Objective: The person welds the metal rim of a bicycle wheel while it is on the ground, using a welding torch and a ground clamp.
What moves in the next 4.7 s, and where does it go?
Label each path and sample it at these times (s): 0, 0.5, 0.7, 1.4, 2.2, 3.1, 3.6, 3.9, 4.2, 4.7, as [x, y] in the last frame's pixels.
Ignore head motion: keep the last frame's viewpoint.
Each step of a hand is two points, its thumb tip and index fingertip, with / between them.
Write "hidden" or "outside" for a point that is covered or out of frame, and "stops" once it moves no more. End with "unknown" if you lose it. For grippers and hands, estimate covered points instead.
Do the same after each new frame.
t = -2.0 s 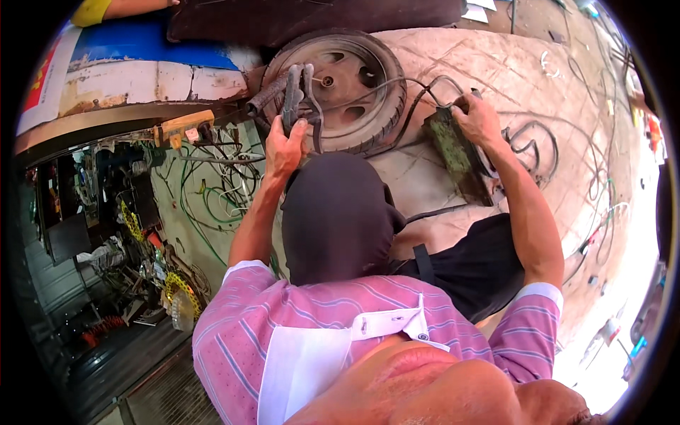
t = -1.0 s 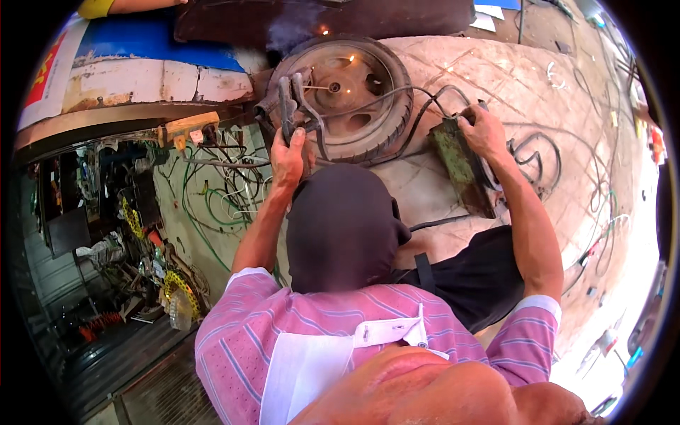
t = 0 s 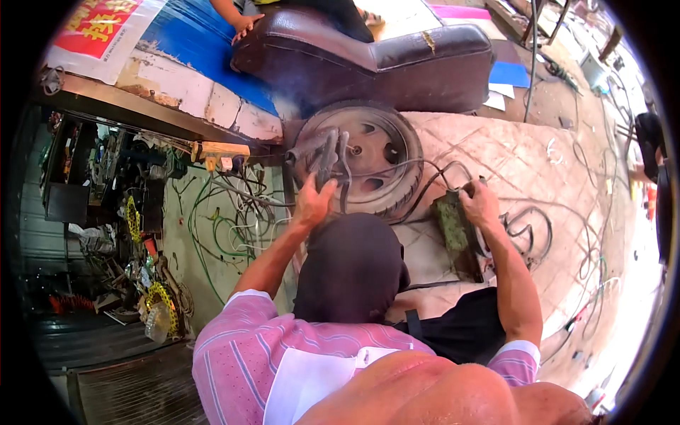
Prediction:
black welding electrode holder: [327, 163] [326, 163] [325, 166] [325, 166] [341, 177] [312, 174] [354, 186] [311, 175] [322, 170] [324, 166]
left hand: [333, 185]/[329, 179] [330, 182]/[327, 176] [331, 184]/[329, 186] [328, 181]/[327, 186] [341, 193]/[331, 191] [312, 178]/[323, 188] [350, 206]/[338, 196] [314, 178]/[323, 188] [330, 187]/[326, 187] [335, 184]/[330, 184]

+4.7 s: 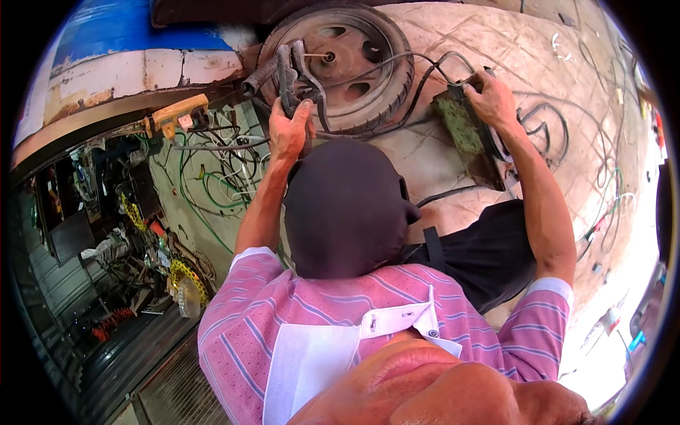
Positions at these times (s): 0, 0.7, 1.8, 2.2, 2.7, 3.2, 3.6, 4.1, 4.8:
black welding electrode holder: [289, 83] [291, 81] [335, 88] [276, 94] [306, 87] [290, 87] [295, 86] [298, 85] [277, 97]
left hand: [308, 100]/[302, 101] [310, 97]/[305, 98] [342, 115]/[320, 107] [285, 94]/[295, 98] [324, 111]/[309, 105] [312, 109]/[303, 104] [314, 107]/[306, 107] [315, 107]/[307, 106] [287, 101]/[301, 113]

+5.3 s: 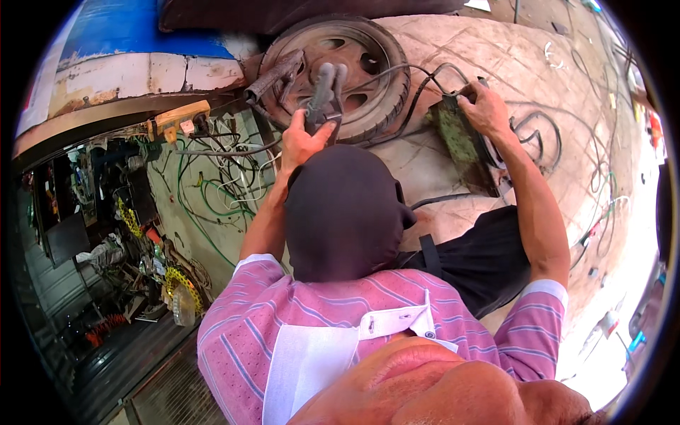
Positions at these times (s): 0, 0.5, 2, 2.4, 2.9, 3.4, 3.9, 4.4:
black welding electrode holder: [322, 99] [277, 102] [290, 92] [277, 102] [338, 102] [272, 101] [286, 93] [289, 90]
left hand: [331, 123]/[314, 118] [290, 109]/[297, 111] [308, 107]/[306, 109] [293, 107]/[300, 111] [340, 126]/[321, 113] [276, 107]/[287, 109] [303, 107]/[302, 104] [307, 106]/[305, 103]

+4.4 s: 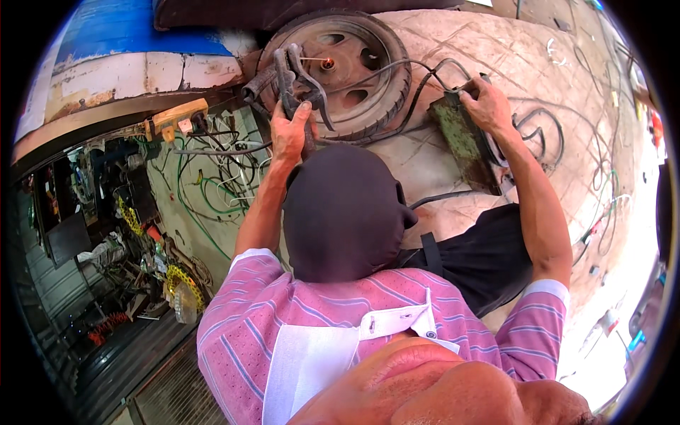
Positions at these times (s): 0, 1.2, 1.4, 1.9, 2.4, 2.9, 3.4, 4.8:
black welding electrode holder: [288, 87] [279, 92] [343, 104] [278, 83] [321, 102] [273, 98] [288, 96] [291, 87]
left hand: [307, 103]/[305, 100] [286, 91]/[298, 98] [343, 125]/[326, 111] [278, 97]/[289, 96] [319, 126]/[304, 114] [283, 107]/[281, 106] [290, 102]/[289, 99] [299, 106]/[299, 107]
right hand: [464, 93]/[467, 90] [463, 92]/[467, 90] [466, 92]/[469, 90] [460, 97]/[463, 93] [446, 94]/[453, 92] [445, 94]/[452, 89] [440, 93]/[449, 91] [455, 92]/[459, 88]

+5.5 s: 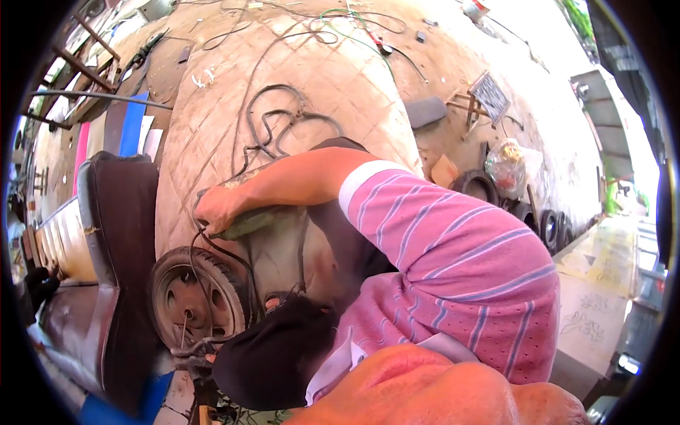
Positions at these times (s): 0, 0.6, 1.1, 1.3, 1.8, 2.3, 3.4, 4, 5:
black welding electrode holder: [200, 356] [193, 344] [194, 348] [196, 345] [203, 345] [202, 343] [208, 358] [196, 361] [205, 344]
left hand: [194, 302]/[195, 302] [188, 291]/[189, 291] [194, 294]/[195, 296] [203, 334]/[205, 335] [215, 340]/[217, 338] [212, 338]/[215, 336] [202, 357]/[210, 346] [202, 352]/[209, 345] [215, 344]/[219, 337]
right hand: [210, 232]/[209, 220] [210, 230]/[205, 224] [218, 233]/[211, 225] [217, 232]/[206, 224] [221, 216]/[213, 203] [220, 218]/[213, 205] [221, 217]/[213, 203] [220, 218]/[213, 204] [222, 176]/[221, 167]

